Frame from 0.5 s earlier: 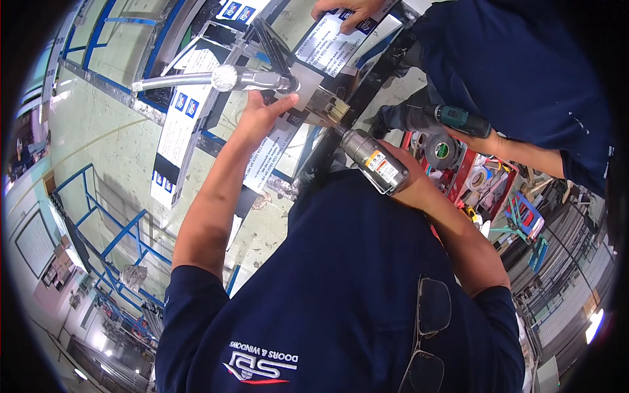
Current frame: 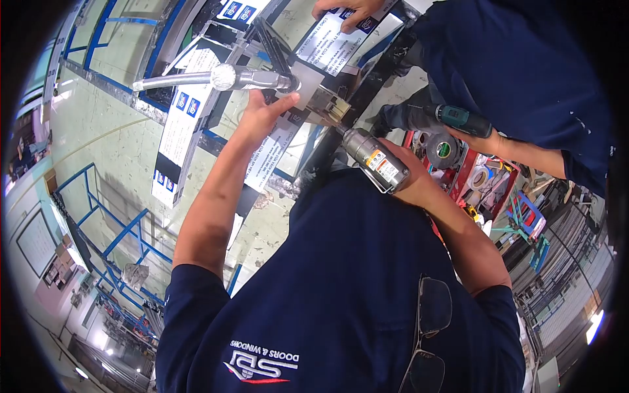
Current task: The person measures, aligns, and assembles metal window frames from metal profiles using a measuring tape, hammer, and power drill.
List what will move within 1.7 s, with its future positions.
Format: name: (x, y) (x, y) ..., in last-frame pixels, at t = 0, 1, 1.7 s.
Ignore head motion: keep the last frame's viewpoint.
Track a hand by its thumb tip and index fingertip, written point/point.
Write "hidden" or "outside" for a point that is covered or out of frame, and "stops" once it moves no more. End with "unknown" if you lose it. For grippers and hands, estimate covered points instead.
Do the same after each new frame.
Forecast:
silver metal lever handle: (224, 78) (226, 71) (246, 58)
left hand: (298, 95)/(281, 73) (297, 95)/(278, 71) (297, 96)/(268, 72)

